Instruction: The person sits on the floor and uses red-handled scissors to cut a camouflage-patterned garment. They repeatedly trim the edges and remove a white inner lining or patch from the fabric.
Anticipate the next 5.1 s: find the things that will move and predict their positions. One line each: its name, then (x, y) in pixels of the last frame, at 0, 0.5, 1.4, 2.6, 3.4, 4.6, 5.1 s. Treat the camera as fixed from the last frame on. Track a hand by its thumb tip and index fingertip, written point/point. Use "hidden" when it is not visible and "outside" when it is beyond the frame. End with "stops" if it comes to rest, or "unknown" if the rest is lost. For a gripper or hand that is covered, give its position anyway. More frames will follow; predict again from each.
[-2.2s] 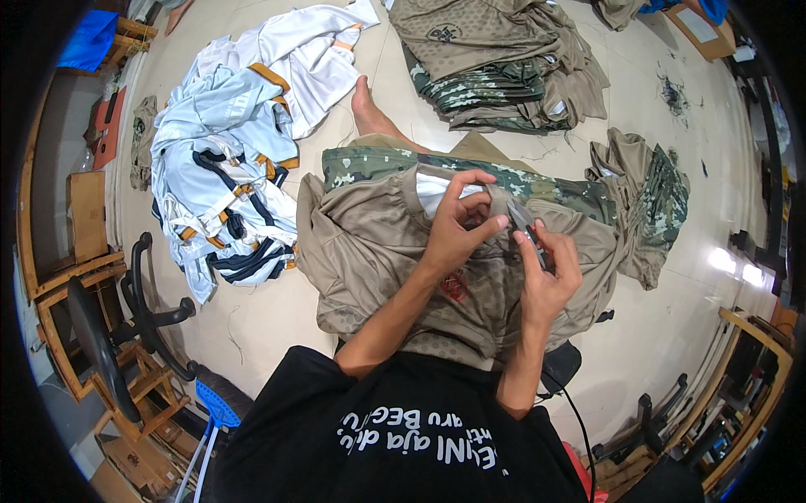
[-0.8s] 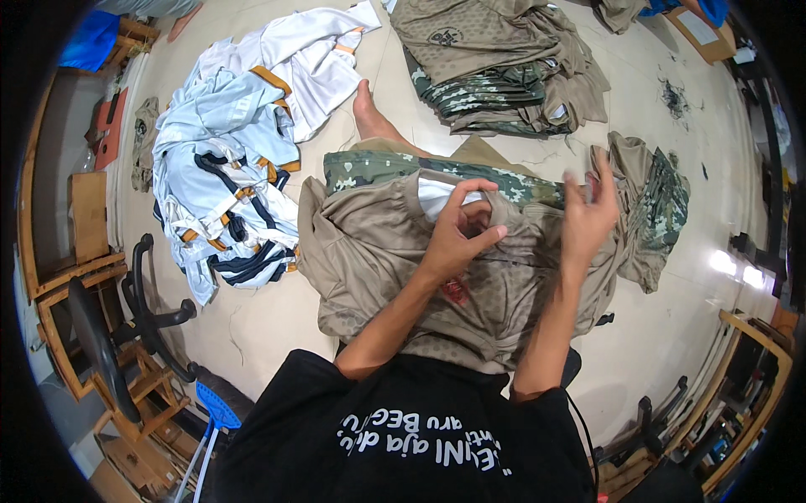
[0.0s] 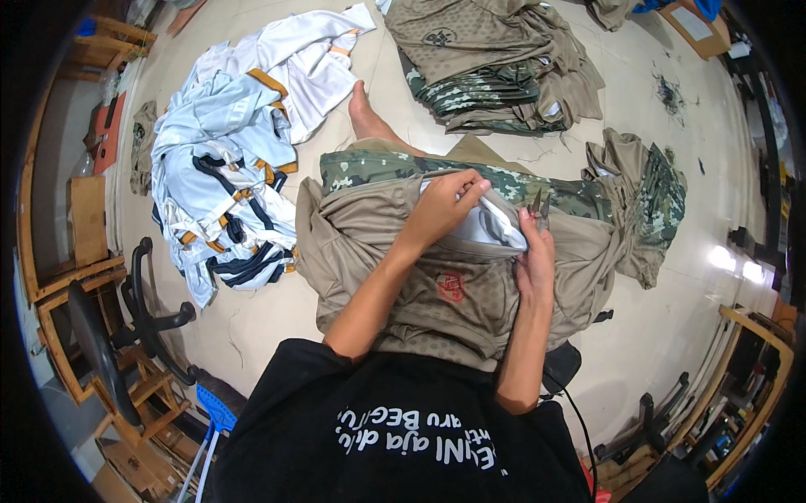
red-handled scissors: (539, 211) (536, 213) (494, 257) (534, 209) (539, 218) (549, 213) (494, 242)
left hand: (488, 186)/(481, 191) (504, 217)/(501, 207) (491, 204)/(493, 201) (462, 151)/(458, 142) (419, 170)/(413, 171) (472, 194)/(479, 199) (473, 204)/(483, 209)
right hand: (526, 210)/(518, 214) (523, 212)/(511, 213) (512, 239)/(486, 268) (521, 209)/(516, 217) (518, 210)/(531, 220) (537, 201)/(532, 214) (507, 231)/(485, 254)

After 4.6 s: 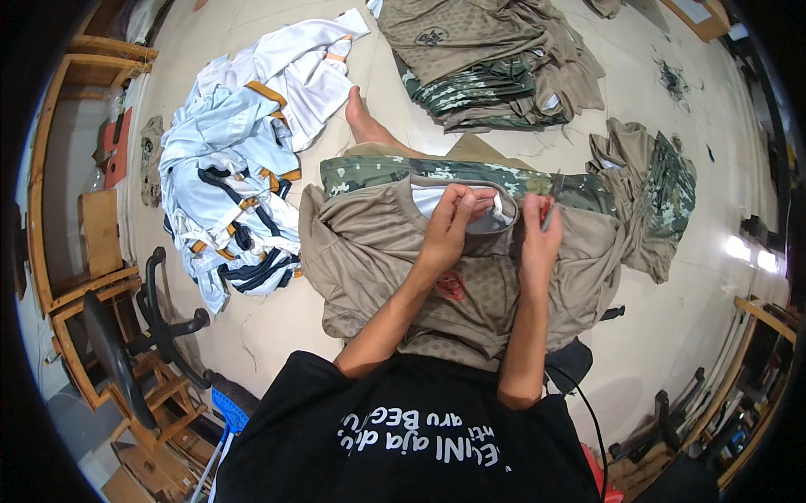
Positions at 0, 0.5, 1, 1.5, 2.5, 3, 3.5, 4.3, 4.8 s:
red-handled scissors: (549, 209) (493, 241) (513, 242) (524, 197) (436, 185) (450, 165) (448, 204) (463, 187) (454, 187)
left hand: (469, 194)/(477, 198) (468, 204)/(480, 208) (466, 204)/(474, 206) (410, 178)/(382, 163) (388, 202)/(400, 177) (419, 189)/(414, 184) (410, 173)/(404, 180) (390, 145)/(364, 136) (407, 257)/(401, 254)
right hand: (536, 197)/(531, 211) (506, 229)/(484, 254) (527, 225)/(504, 246) (500, 186)/(503, 194) (421, 196)/(418, 195) (426, 176)/(422, 179) (431, 207)/(444, 213) (460, 190)/(452, 206) (451, 190)/(436, 196)

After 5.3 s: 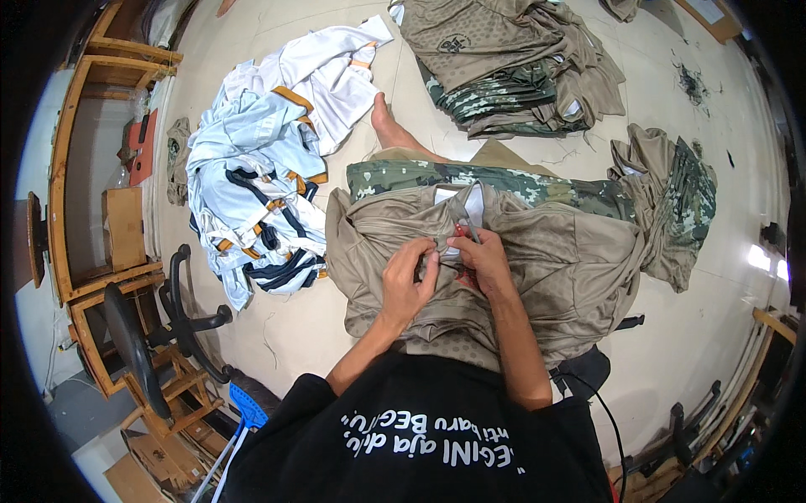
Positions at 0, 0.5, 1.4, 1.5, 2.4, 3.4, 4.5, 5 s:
red-handled scissors: (467, 229) (463, 230) (463, 229) (464, 229) (466, 229) (455, 245) (571, 196) (570, 231)
left hand: (434, 254)/(430, 249) (427, 233)/(425, 231) (426, 231)/(424, 224) (424, 228)/(424, 224) (425, 228)/(424, 230) (419, 225)/(420, 228) (403, 191)/(398, 193) (391, 233)/(391, 218)
right hand: (450, 242)/(453, 243) (447, 242)/(447, 241) (446, 241)/(447, 238) (447, 241)/(447, 238) (449, 236)/(451, 237) (452, 248)/(463, 239) (551, 205)/(550, 201) (558, 230)/(571, 223)

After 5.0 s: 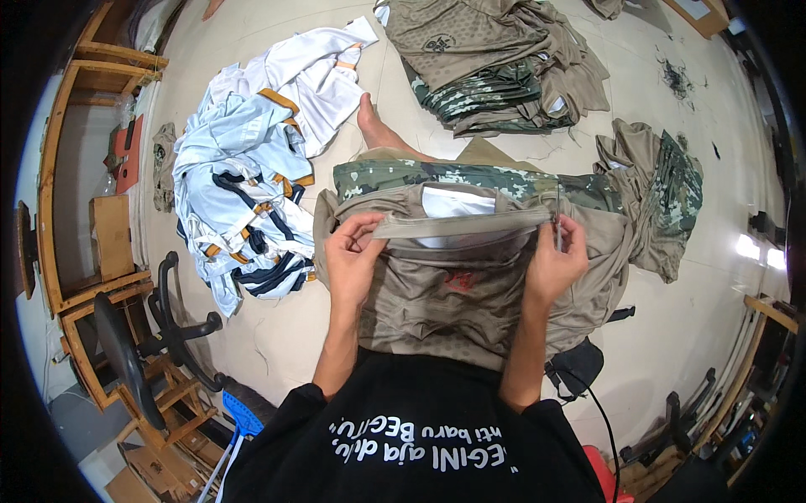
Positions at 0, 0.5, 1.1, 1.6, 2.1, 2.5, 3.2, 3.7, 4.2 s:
red-handled scissors: (557, 224) (548, 230) (545, 227) (543, 223) (528, 360) (527, 368) (542, 335) (486, 236) (591, 156)
tan shirt with camouflage and red logo: (460, 283) (459, 282) (460, 280) (462, 279) (446, 349) (460, 356) (449, 328) hidden hidden
left hand: (378, 232)/(378, 218) (373, 206)/(402, 208) (369, 208)/(402, 207) (399, 228)/(401, 217) (383, 331)/(377, 321) (395, 331)/(385, 327) (515, 372)/(542, 333) (416, 344)/(405, 314) (454, 257)/(454, 248)
right hand: (545, 223)/(557, 215) (555, 219)/(542, 232) (552, 220)/(542, 224) (527, 240)/(532, 231) (523, 351)/(534, 343) (517, 360)/(536, 353) (530, 312)/(533, 318) (479, 234)/(487, 229) (568, 154)/(572, 151)

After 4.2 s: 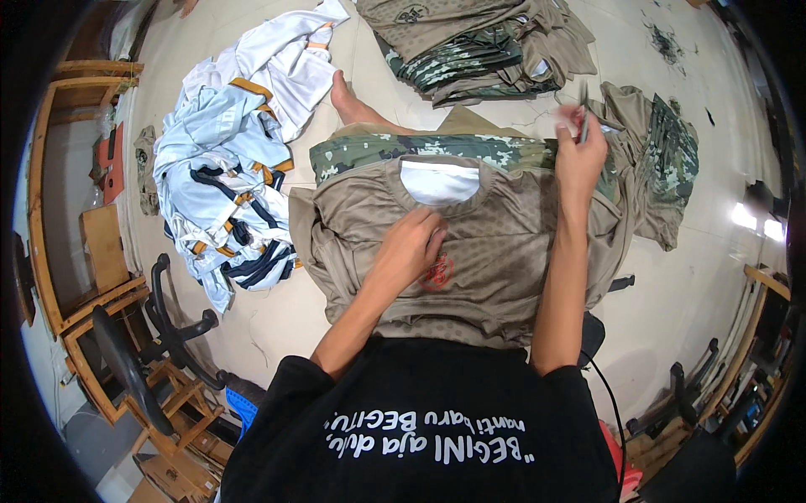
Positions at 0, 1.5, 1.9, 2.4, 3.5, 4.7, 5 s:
red-handled scissors: (581, 119) (519, 204) (502, 239) (493, 237) (530, 188) (538, 188) (488, 225)
left hand: (441, 232)/(441, 222) (490, 214)/(483, 190) (461, 194)/(462, 204) (464, 198)/(461, 210) (479, 154)/(481, 155) (474, 178)/(474, 171) (467, 173)/(469, 167)
right hand: (556, 119)/(560, 115) (501, 200)/(498, 200) (518, 218)/(492, 246) (506, 219)/(489, 252) (507, 182)/(508, 183) (532, 184)/(515, 191) (503, 205)/(481, 229)

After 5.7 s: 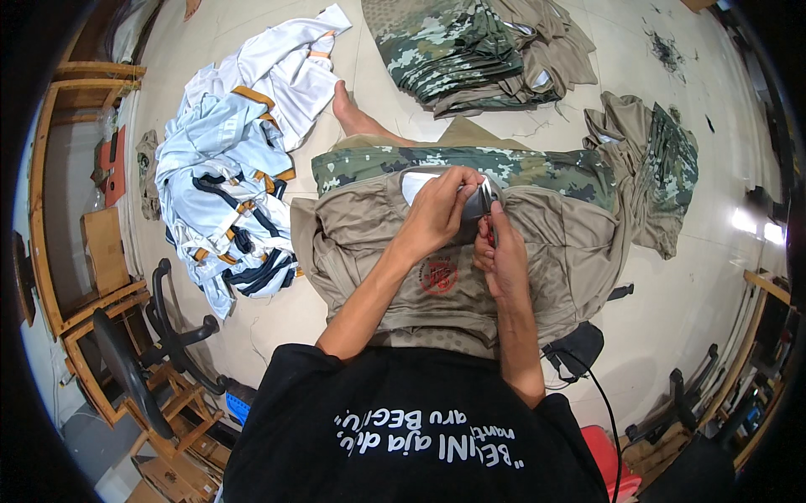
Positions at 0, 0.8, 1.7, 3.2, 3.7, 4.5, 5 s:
red-handled scissors: (489, 220) (490, 219) (506, 224) (456, 183) (453, 184) (442, 174) (432, 208)
left hand: (471, 188)/(472, 181) (471, 191)/(474, 181) (433, 151)/(433, 124) (383, 207)/(375, 192) (378, 210)/(376, 189) (410, 206)/(408, 193) (392, 178)/(384, 187)
right hand: (500, 206)/(485, 231) (500, 205)/(486, 230) (499, 210)/(511, 224) (443, 174)/(443, 184) (438, 177)/(442, 183) (428, 183)/(427, 198) (416, 213)/(436, 211)

